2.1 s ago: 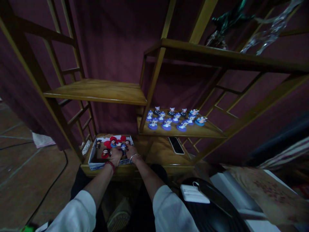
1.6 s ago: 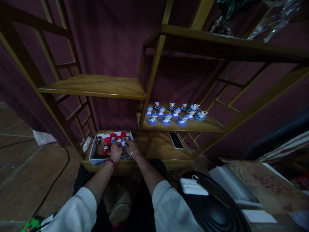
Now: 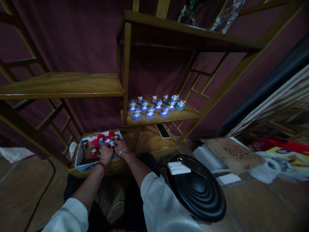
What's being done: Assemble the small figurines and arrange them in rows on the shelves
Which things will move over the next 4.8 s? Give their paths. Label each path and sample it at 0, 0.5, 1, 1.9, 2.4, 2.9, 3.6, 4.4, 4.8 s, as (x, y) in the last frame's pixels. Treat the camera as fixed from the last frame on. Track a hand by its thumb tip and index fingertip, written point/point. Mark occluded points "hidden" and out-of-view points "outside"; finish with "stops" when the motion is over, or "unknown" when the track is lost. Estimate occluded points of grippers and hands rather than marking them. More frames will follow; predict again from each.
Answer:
purple-hatted figurine on a light blue base: (112, 143) (112, 143) (112, 143) (110, 142) (110, 141) (111, 142) (116, 144) (141, 144) (158, 140)
left hand: (111, 147)/(112, 145) (111, 147)/(112, 145) (111, 148)/(110, 143) (109, 145)/(108, 141) (111, 146)/(109, 140) (113, 149)/(109, 144) (120, 153)/(116, 147) (144, 152)/(141, 146) (159, 148)/(157, 141)
right hand: (114, 146)/(112, 144) (113, 146)/(112, 144) (113, 146)/(112, 144) (113, 143)/(110, 142) (114, 142)/(111, 144) (114, 144)/(112, 145) (119, 147)/(116, 144) (142, 146)/(141, 145) (159, 146)/(158, 144)

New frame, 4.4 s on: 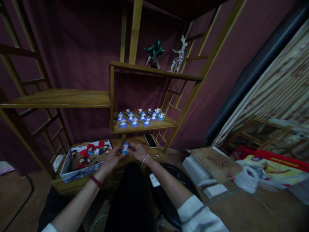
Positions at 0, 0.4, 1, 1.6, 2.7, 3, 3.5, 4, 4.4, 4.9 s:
purple-hatted figurine on a light blue base: (126, 149) (140, 145) (157, 137) (165, 123) (159, 122) stops
left hand: (127, 155)/(125, 149) (140, 151)/(139, 146) (154, 142)/(156, 138) (161, 133)/(165, 126) (159, 131)/(162, 124) (159, 131)/(162, 124) (159, 131)/(160, 124) (157, 133)/(159, 124) stops
right hand: (127, 150)/(126, 150) (139, 149)/(140, 148) (157, 143)/(156, 138) (165, 128)/(164, 124) (159, 125)/(159, 122) (159, 125)/(159, 122) (164, 121)/(162, 117) (158, 116)/(155, 111) (155, 119)/(151, 114) (154, 118)/(151, 115)

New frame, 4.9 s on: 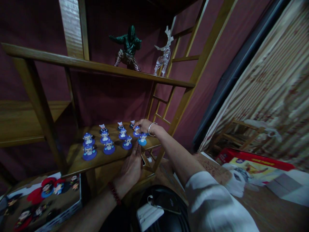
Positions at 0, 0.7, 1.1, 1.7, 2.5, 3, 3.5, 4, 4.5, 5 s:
left hand: (139, 161)/(142, 143) (137, 163)/(142, 143) (135, 163)/(141, 145) (137, 162)/(140, 145) (137, 162)/(140, 145) (137, 162)/(141, 145) (138, 160)/(140, 145) (136, 160)/(141, 146) (133, 169)/(140, 149) (125, 180)/(134, 165)
right hand: (137, 133)/(133, 128) (136, 133)/(132, 129) (142, 125)/(140, 119) (147, 135)/(144, 129) (146, 134)/(143, 128) (148, 132)/(146, 127) (142, 145)/(141, 134) (143, 146)/(141, 134) (145, 146)/(146, 134) (145, 161)/(144, 158)

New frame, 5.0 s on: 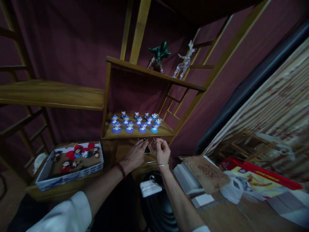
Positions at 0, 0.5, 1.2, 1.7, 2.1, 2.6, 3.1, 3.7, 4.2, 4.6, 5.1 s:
left hand: (142, 152)/(149, 143) (116, 158)/(118, 159) (77, 160)/(80, 160) (73, 159)/(78, 156) (74, 157)/(77, 152) (65, 155)/(68, 151) (76, 153)/(77, 151) (79, 155)/(77, 152) (78, 153)/(79, 152) (77, 152)/(79, 152) (81, 155)/(85, 149)
right hand: (158, 141)/(157, 141) (118, 159)/(119, 155) (87, 158)/(84, 153) (85, 153)/(83, 149) (83, 155)/(83, 153) (87, 150)/(88, 150) (86, 151)/(88, 151) (86, 150)/(88, 150) (88, 148)/(89, 148) unknown

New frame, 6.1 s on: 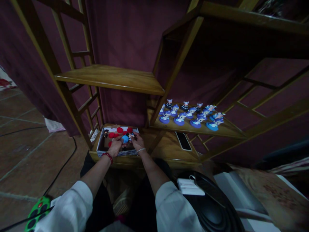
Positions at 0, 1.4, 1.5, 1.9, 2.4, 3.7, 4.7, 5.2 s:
right hand: (131, 136)/(132, 132) (129, 138)/(129, 134) (129, 138)/(129, 135) (128, 138)/(128, 135) (129, 138)/(129, 135) (130, 138)/(130, 133) (128, 138)/(129, 135) (127, 140)/(127, 137)

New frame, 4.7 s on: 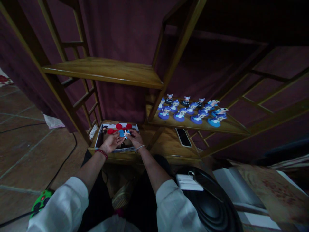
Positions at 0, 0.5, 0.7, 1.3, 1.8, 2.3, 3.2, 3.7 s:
round light blue base: (121, 133) (121, 133) (121, 132) (120, 132) (120, 132) (120, 132) (124, 139) (124, 140)
left hand: (120, 134)/(120, 132) (119, 134)/(119, 132) (118, 133)/(118, 131) (118, 133)/(118, 131) (118, 133)/(118, 131) (117, 132)/(118, 131) (124, 140)/(125, 137) (124, 141)/(124, 138)

